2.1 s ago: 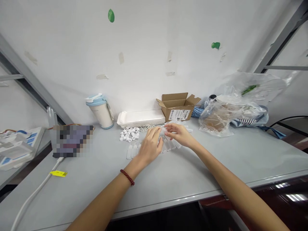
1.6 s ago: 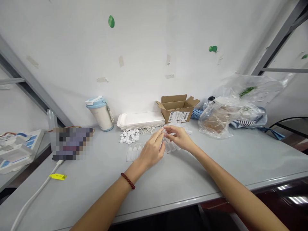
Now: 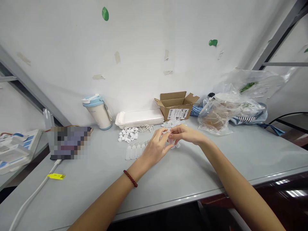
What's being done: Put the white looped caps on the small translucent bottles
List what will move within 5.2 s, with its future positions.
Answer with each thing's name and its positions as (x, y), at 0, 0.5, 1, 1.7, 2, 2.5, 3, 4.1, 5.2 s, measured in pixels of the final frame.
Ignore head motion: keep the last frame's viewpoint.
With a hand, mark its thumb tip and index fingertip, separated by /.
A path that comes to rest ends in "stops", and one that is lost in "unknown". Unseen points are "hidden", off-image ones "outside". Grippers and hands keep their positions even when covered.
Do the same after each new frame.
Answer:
small translucent bottle: (170, 139) hidden hidden (179, 142) (179, 143) (179, 143) (179, 143) (179, 143) (179, 138)
small translucent bottle: hidden hidden hidden hidden hidden hidden (172, 127) (164, 128) (152, 131)
left hand: (173, 144)/(173, 133) (183, 141)/(179, 134) (185, 144)/(181, 138) (182, 146)/(177, 138) (159, 131)/(160, 129) (144, 131)/(149, 129) (148, 133)/(153, 133) (168, 141)/(167, 128) (154, 132)/(153, 123)
right hand: (169, 138)/(167, 141) (177, 138)/(178, 140) (181, 142)/(181, 143) (178, 142)/(181, 144) (179, 133)/(181, 136) (172, 131)/(168, 127) (170, 128)/(167, 124) (164, 133)/(165, 125) (181, 142)/(188, 144)

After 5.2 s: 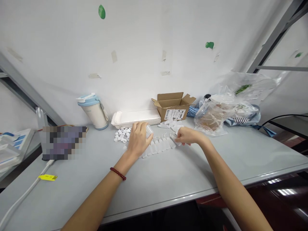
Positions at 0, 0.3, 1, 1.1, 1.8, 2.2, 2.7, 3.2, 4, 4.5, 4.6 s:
small translucent bottle: (149, 131) (147, 131) (146, 130) (146, 130) (158, 133) (162, 129) (162, 127) (164, 126) (164, 127) (162, 128) (157, 133)
left hand: (150, 132)/(150, 124) (148, 132)/(147, 124) (147, 132)/(145, 124) (147, 132)/(145, 124) (161, 143)/(159, 128) (154, 157)/(148, 134) (144, 158)/(138, 137) (140, 126)/(141, 128) (152, 125)/(153, 128) (145, 133)/(144, 136) (145, 133)/(143, 134)
right hand: (177, 142)/(183, 144) (175, 140)/(182, 144) (175, 142)/(181, 145) (174, 142)/(181, 145) (158, 134)/(164, 140) (160, 130)/(167, 136) (160, 129)/(167, 135) (162, 127)/(166, 131) (163, 130)/(166, 131) (160, 131)/(163, 132) (157, 136)/(160, 136)

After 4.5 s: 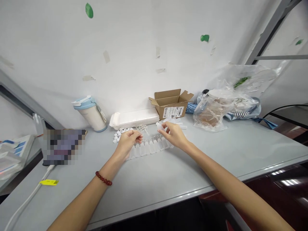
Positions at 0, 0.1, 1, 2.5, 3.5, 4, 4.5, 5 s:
small translucent bottle: (160, 127) (156, 133) (154, 137) (153, 137) (154, 137) (153, 139) (133, 176) (125, 183)
white looped cap: (143, 135) (143, 137) (147, 136) (150, 135) (154, 132) (153, 133) (133, 166) (127, 172)
left hand: (143, 133)/(142, 136) (143, 133)/(141, 135) (147, 132)/(147, 132) (151, 134)/(152, 134) (155, 143)/(156, 131) (155, 145)/(156, 134) (132, 186)/(134, 166) (121, 193)/(129, 173)
right hand: (159, 130)/(162, 131) (156, 136)/(159, 135) (153, 140)/(154, 138) (153, 136)/(154, 139) (152, 135)/(152, 134) (151, 137)/(150, 137) (136, 174)/(135, 171) (135, 176)/(133, 174)

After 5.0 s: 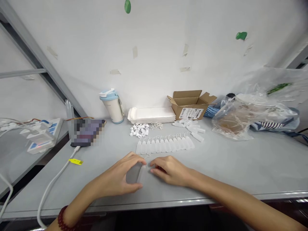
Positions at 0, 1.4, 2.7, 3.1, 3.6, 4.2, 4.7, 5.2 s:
small translucent bottle: hidden hidden (178, 123) (170, 129) (168, 132) stops
white looped cap: (144, 165) (142, 159) stops
white looped cap: hidden hidden (150, 123) (161, 129) (165, 130) (164, 131) (165, 132) (166, 132)
left hand: (139, 184)/(146, 166) (150, 133)/(152, 134) (151, 122)/(149, 122) (162, 127)/(160, 127) (165, 130)/(164, 130) (167, 131)/(168, 135) (168, 131)/(168, 132) (169, 134)/(166, 135)
right hand: (152, 171)/(149, 168) (178, 131)/(174, 132) (179, 128)/(176, 130) (175, 131)/(172, 133) (171, 136)/(171, 136) (170, 135)/(170, 135) (170, 135)/(171, 135) (169, 135)/(164, 133)

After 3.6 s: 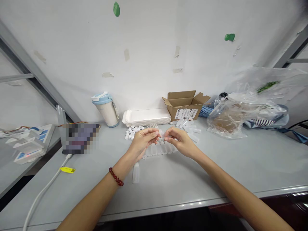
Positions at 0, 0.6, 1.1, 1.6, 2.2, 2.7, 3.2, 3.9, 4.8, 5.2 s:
small translucent bottle: (163, 135) (162, 136) (163, 137) (163, 137) (165, 139) (165, 139) (165, 140) (164, 143) (143, 174) (143, 173)
white looped cap: (159, 133) (158, 134) (159, 135) (160, 134) (163, 133) (163, 133) (164, 134) (164, 136) (143, 165) (143, 163)
left hand: (159, 133)/(159, 132) (162, 134)/(163, 137) (162, 134)/(163, 134) (163, 136)/(161, 137) (167, 145)/(168, 132) (167, 145)/(168, 130) (167, 145)/(168, 132) (163, 147)/(167, 136) (139, 182)/(146, 166) (139, 181)/(142, 164)
right hand: (165, 138)/(166, 139) (165, 138)/(165, 137) (165, 137)/(166, 138) (164, 138)/(159, 135) (165, 136)/(160, 134) (164, 137)/(160, 135) (165, 137)/(161, 135) (163, 141)/(160, 138) (149, 177)/(145, 175) (147, 182)/(146, 174)

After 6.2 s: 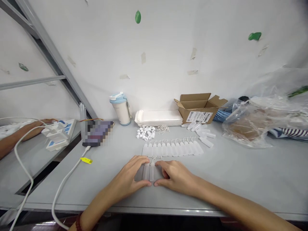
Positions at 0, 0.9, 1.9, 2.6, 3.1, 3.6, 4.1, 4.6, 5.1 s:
small translucent bottle: (207, 142) (207, 142) (207, 142) (205, 141) (176, 140) (177, 140) (177, 140) (177, 143) (177, 142)
white looped cap: hidden hidden hidden (157, 128) (169, 134) (174, 136) (173, 137) stops
left hand: (150, 182)/(151, 163) (148, 181)/(148, 163) (158, 130)/(159, 133) (157, 128)/(158, 129) (168, 135)/(171, 135) (171, 140)/(178, 136) (172, 140)/(177, 138) (176, 139)/(176, 143) (176, 140)/(178, 144)
right hand: (155, 187)/(156, 170) (153, 186)/(154, 169) (208, 133)/(208, 133) (207, 144)/(208, 144) (176, 143)/(177, 142) (175, 143)/(174, 138) (174, 142)/(176, 134) (173, 145)/(174, 142) (174, 145)/(176, 140)

